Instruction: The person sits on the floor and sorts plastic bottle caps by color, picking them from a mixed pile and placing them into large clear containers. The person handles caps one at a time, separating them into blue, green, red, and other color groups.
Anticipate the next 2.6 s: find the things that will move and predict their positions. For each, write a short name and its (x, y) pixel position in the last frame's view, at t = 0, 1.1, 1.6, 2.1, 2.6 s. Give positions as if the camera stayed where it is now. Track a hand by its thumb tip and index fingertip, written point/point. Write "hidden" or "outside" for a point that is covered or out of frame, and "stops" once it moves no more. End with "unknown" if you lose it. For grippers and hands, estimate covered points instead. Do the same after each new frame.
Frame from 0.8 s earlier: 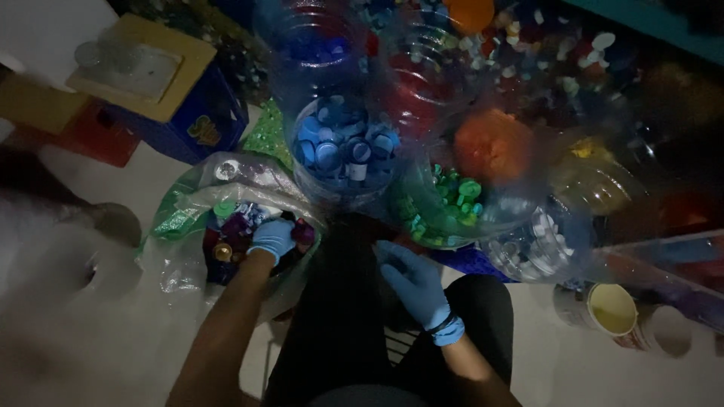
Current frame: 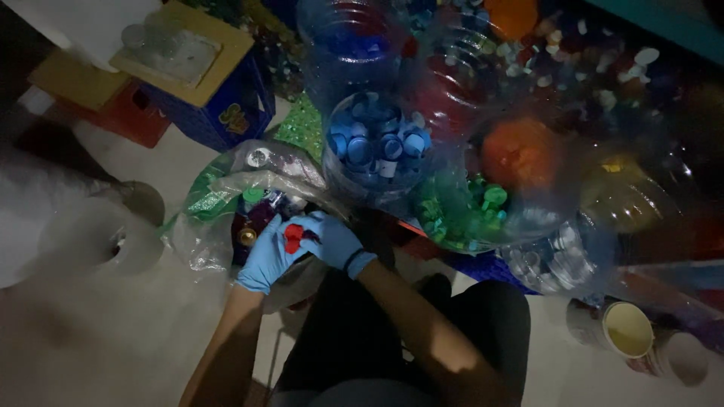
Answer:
red bottle caps: (293, 237) (300, 231) (321, 221) (346, 212) hidden
left hand: (282, 217)/(299, 219) (296, 226)/(300, 220) (316, 225)/(313, 208) (339, 216)/(332, 192) (306, 206)/(298, 182)
right hand: (298, 242)/(290, 220) (303, 238)/(296, 220) (326, 228)/(323, 207) (345, 220)/(344, 197) (468, 112)/(467, 92)

